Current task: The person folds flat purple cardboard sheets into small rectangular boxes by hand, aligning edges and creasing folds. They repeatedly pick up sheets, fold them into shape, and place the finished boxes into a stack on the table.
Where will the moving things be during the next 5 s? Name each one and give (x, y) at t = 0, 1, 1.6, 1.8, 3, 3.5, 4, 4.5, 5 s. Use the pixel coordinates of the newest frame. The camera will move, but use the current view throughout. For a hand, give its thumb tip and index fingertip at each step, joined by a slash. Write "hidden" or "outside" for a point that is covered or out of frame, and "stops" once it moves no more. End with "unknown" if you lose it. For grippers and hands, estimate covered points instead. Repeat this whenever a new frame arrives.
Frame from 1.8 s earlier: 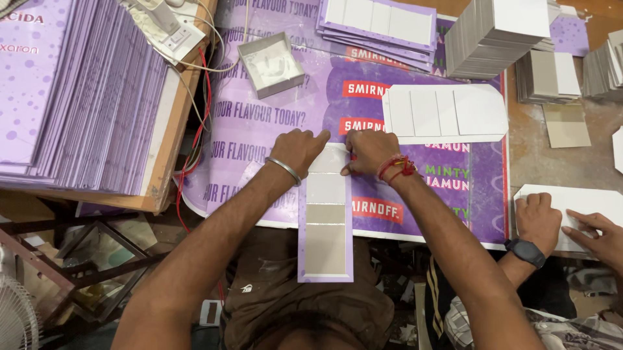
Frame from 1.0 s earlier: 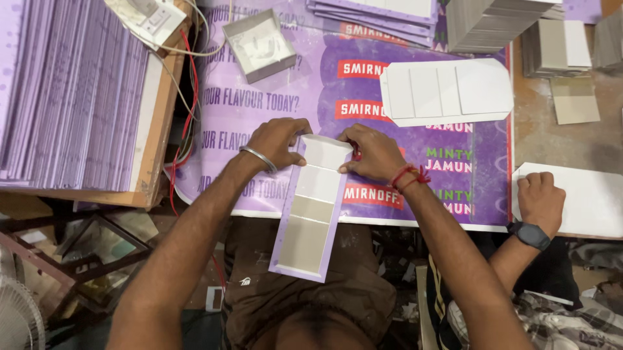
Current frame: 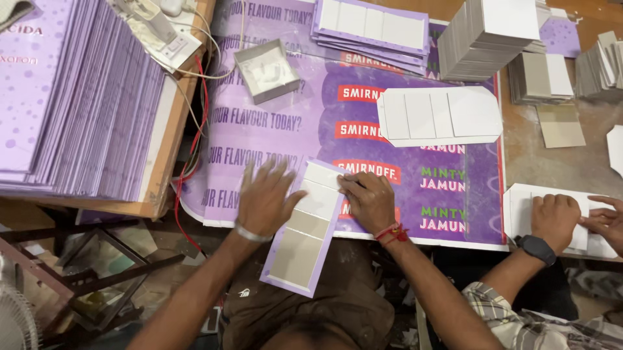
purple cardboard sheet with grey and white panels: (304, 228) (345, 225) (390, 24) outside (370, 28) stops
purple cardboard sheet with white panels: (440, 115) (440, 115) (440, 115) (440, 115) (440, 115) (392, 188) (364, 226) (341, 191) (336, 194)
left hand: (302, 195)/(289, 171) (327, 223)/(327, 207) (325, 149)/(318, 146) (326, 145)/(319, 142) (331, 147)/(322, 143) (334, 146)/(321, 139) (326, 222)/(323, 199) (300, 182)/(300, 163) (296, 167)/(294, 156)
right hand: (343, 188)/(339, 179) (372, 216)/(368, 207) (417, 22)/(419, 14) outside (383, 58)/(404, 23) (360, 248)/(373, 200) (339, 268)/(358, 231) (368, 196)/(373, 165) (362, 190)/(367, 170)

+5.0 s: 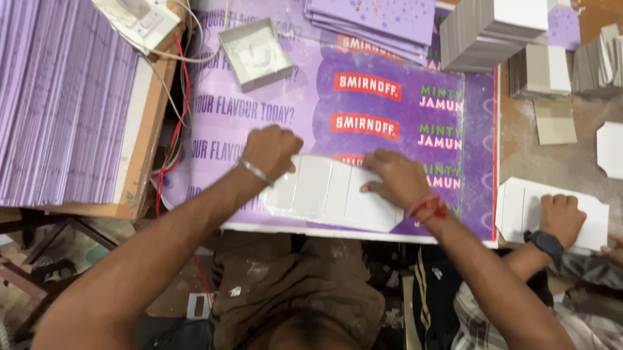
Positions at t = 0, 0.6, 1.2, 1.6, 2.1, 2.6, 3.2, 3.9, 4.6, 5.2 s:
purple cardboard sheet with white panels: (334, 192) (336, 188) (335, 196) (323, 190) (341, 177) (319, 193) (320, 199) (318, 200) (313, 213) (311, 209)
left hand: (291, 165)/(288, 153) (356, 185)/(334, 144) (367, 213)/(342, 157) (323, 196)/(293, 153) (318, 227)/(305, 190) (294, 198)/(303, 168) (310, 217)/(297, 174) (343, 229)/(323, 190) (298, 176)/(301, 136) (297, 166)/(312, 110)
right hand: (361, 188)/(366, 167) (365, 184)/(363, 167) (364, 195)/(364, 176) (338, 190)/(340, 150) (357, 189)/(363, 163) (352, 200)/(350, 167) (364, 193)/(346, 177) (349, 193)/(347, 180) (347, 182)/(354, 167) (342, 175)/(352, 151)

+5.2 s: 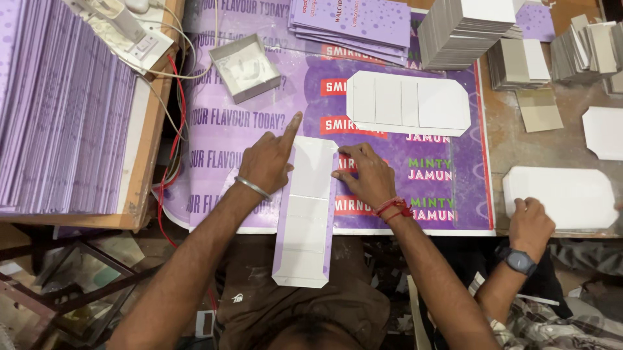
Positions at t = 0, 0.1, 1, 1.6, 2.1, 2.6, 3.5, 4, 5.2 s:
purple cardboard sheet with white panels: (306, 211) (304, 211) (304, 224) (307, 226) (304, 221) (306, 222) (311, 180) (309, 215) (310, 206)
left hand: (288, 169)/(298, 114) (286, 164)/(302, 114) (296, 175)/(272, 144) (293, 183)/(287, 156) (291, 180)/(288, 154) (325, 197)/(303, 148) (323, 212)/(325, 172) (291, 174)/(279, 139) (292, 170)/(295, 126)
right hand: (332, 174)/(341, 151) (331, 174)/(340, 151) (328, 184)/(341, 156) (323, 181)/(327, 155) (323, 178)/(322, 159) (327, 169)/(328, 163) (348, 237)/(358, 216) (343, 189)/(345, 183) (332, 167)/(340, 144)

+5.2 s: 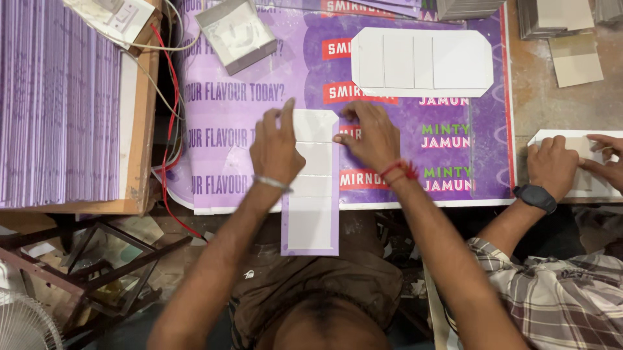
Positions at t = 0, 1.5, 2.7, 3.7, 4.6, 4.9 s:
purple cardboard sheet with white panels: (311, 183) (296, 221) (364, 190) outside outside outside
left hand: (291, 145)/(292, 98) (284, 184)/(265, 157) (292, 185)/(294, 172) (300, 122)/(292, 119) stops
right hand: (334, 141)/(341, 115) (321, 162)/(328, 161) (380, 175)/(376, 173) outside unknown

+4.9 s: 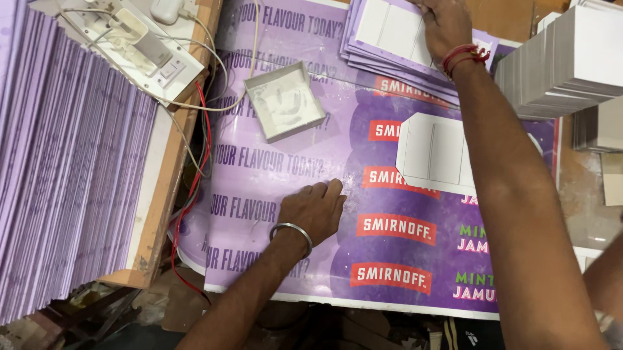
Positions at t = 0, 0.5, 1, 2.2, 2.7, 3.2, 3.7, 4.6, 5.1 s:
purple cardboard sheet with white panels: (419, 35) (501, 200) stops
purple cardboard sheet with white panels: (452, 156) (463, 160) (392, 255) (349, 241) (352, 245) (339, 251) (365, 224) (343, 242) (347, 245)
left hand: (344, 199)/(333, 194) (341, 198)/(329, 192) (362, 252)/(339, 222) (358, 264)/(338, 237) (381, 279)/(342, 226) (354, 287)/(320, 243) (333, 296)/(328, 268) (355, 273)/(338, 239) (365, 287)/(328, 239)
right hand: (431, 5)/(425, 1) (426, 186)/(454, 153) (385, 322)/(390, 302) (399, 252)/(389, 243) (396, 262)/(391, 251) (347, 289)/(356, 239) (406, 274)/(415, 237) (387, 265)/(381, 253) (392, 273)/(381, 258)

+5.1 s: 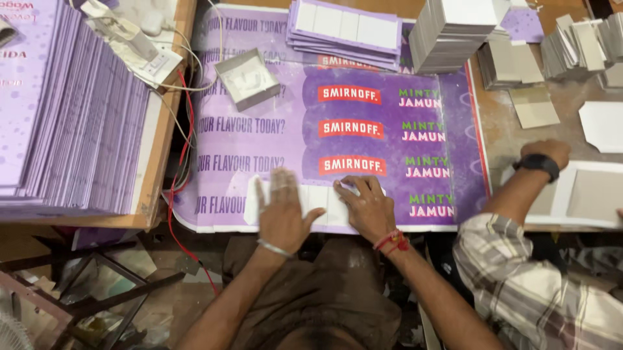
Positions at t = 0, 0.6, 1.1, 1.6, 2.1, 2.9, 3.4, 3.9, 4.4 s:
purple cardboard sheet with white panels: (319, 205) (320, 202) (317, 198) (315, 196) (318, 197) (316, 196) (312, 206) (311, 214) (311, 217)
left hand: (325, 209)/(288, 173) (302, 214)/(297, 205) (290, 139)/(280, 142) (290, 148)/(281, 135) (292, 149)/(279, 142) (293, 157)/(278, 131) (288, 164)/(285, 141) (309, 172)/(295, 153) (288, 207)/(276, 199)
right hand: (346, 197)/(334, 184) (340, 204)/(345, 191) (328, 183)/(332, 170) (328, 151)/(332, 131) (328, 152)/(334, 134) (327, 153)/(330, 129) (316, 161)/(322, 140) (315, 161)/(318, 157) (320, 163)/(323, 159)

